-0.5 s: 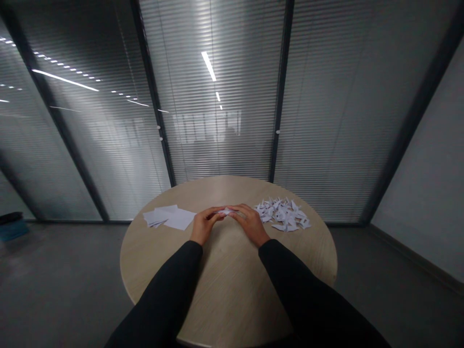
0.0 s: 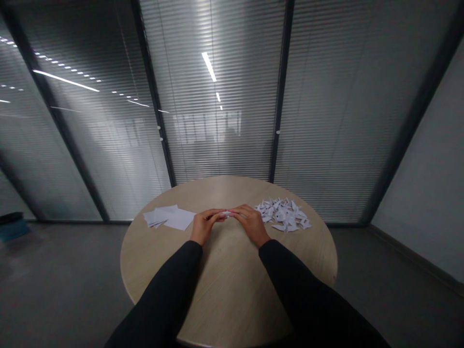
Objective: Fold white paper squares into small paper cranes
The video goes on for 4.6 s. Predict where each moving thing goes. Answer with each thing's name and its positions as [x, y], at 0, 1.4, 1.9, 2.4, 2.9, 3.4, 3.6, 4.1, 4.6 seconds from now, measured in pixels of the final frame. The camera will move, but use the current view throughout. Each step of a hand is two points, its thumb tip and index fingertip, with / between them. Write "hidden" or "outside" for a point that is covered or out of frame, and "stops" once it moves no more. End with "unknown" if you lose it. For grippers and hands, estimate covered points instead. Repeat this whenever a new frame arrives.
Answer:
left hand: [224, 213]/[225, 211] [227, 215]/[226, 213] [224, 214]/[224, 216] [226, 213]/[227, 215] [223, 211]/[225, 210] [228, 215]/[227, 217] [226, 214]/[226, 217] [231, 220]/[231, 219] [232, 222]/[230, 225]
right hand: [231, 214]/[227, 212] [230, 215]/[228, 215] [229, 215]/[228, 216] [233, 212]/[233, 215] [226, 217]/[226, 217] [227, 219]/[228, 223] [227, 218]/[227, 221] [230, 217]/[231, 220] [231, 216]/[232, 218]

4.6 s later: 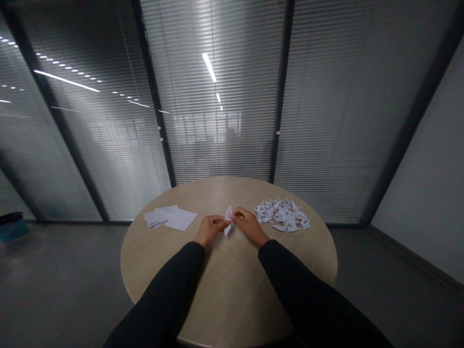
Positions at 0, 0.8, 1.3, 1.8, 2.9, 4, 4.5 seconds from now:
left hand: [233, 222]/[230, 225] [228, 216]/[229, 217] [228, 217]/[230, 218] [229, 219]/[233, 218] [227, 223]/[230, 212] [226, 217]/[228, 212] [227, 215]/[227, 216]

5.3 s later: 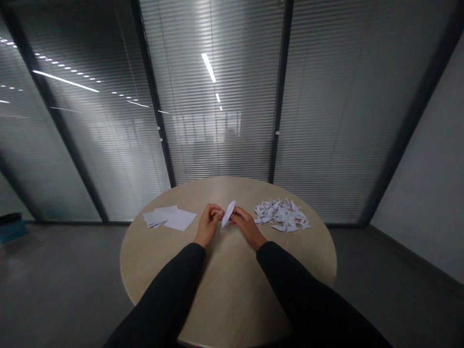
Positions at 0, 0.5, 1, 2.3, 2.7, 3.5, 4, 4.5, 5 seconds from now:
left hand: [223, 211]/[220, 210] [225, 216]/[226, 216] [229, 218]/[227, 215] [230, 220]/[229, 218] [231, 221]/[229, 222] [233, 224]/[231, 226] [233, 228]/[234, 231] stops
right hand: [230, 215]/[227, 216] [228, 218]/[226, 219] [229, 216]/[228, 219] [228, 214]/[231, 217] [228, 214]/[231, 217] [228, 216]/[229, 217] [230, 214]/[234, 218] [234, 210]/[236, 213] [235, 209]/[236, 213]

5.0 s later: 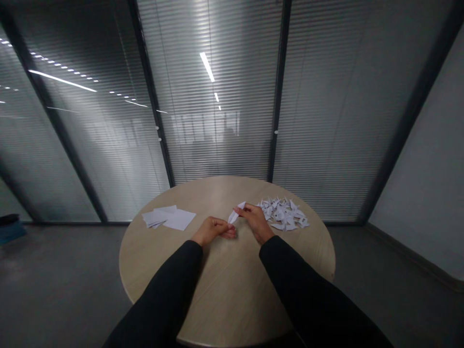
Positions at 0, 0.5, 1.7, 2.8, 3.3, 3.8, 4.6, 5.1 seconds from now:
left hand: [233, 226]/[234, 229] [235, 226]/[236, 231] [229, 215]/[230, 223] [231, 218]/[234, 220] [229, 216]/[233, 220] [230, 217]/[234, 220] [227, 216]/[234, 222] [224, 212]/[231, 219]
right hand: [235, 208]/[236, 211] [228, 216]/[231, 219] [228, 214]/[233, 207] [230, 214]/[232, 212] [232, 213]/[230, 213] [229, 215]/[229, 213] [231, 216]/[228, 213] [232, 217]/[225, 215]

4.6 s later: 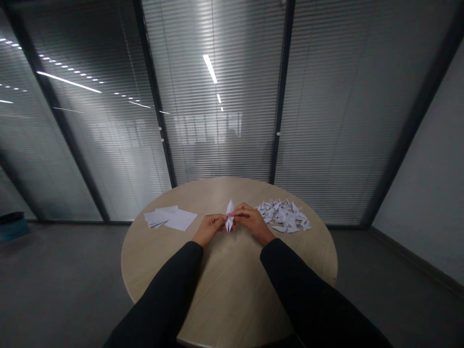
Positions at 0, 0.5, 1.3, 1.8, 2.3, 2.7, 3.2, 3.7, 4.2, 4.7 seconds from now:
left hand: [229, 217]/[235, 223] [226, 213]/[232, 220] [227, 215]/[232, 221] [232, 221]/[234, 224] [235, 224]/[234, 227] [235, 225]/[233, 228] [234, 224]/[234, 226] [230, 221]/[232, 227] [225, 216]/[228, 219] [227, 218]/[225, 218]

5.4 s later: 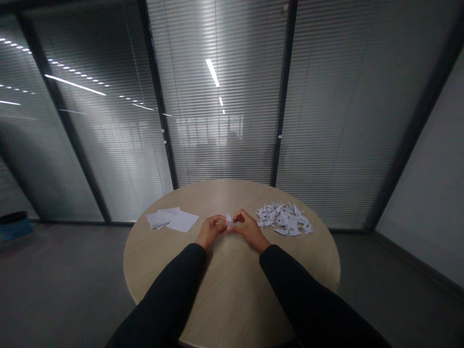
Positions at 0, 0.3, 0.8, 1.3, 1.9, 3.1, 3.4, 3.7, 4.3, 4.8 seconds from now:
right hand: [228, 227]/[235, 221] [229, 229]/[235, 222] [227, 227]/[226, 220] [231, 220]/[231, 221] [235, 217]/[235, 218] [233, 219]/[232, 220] [231, 221]/[230, 220] [231, 220]/[229, 220] [228, 224]/[225, 217] [231, 219]/[228, 213]

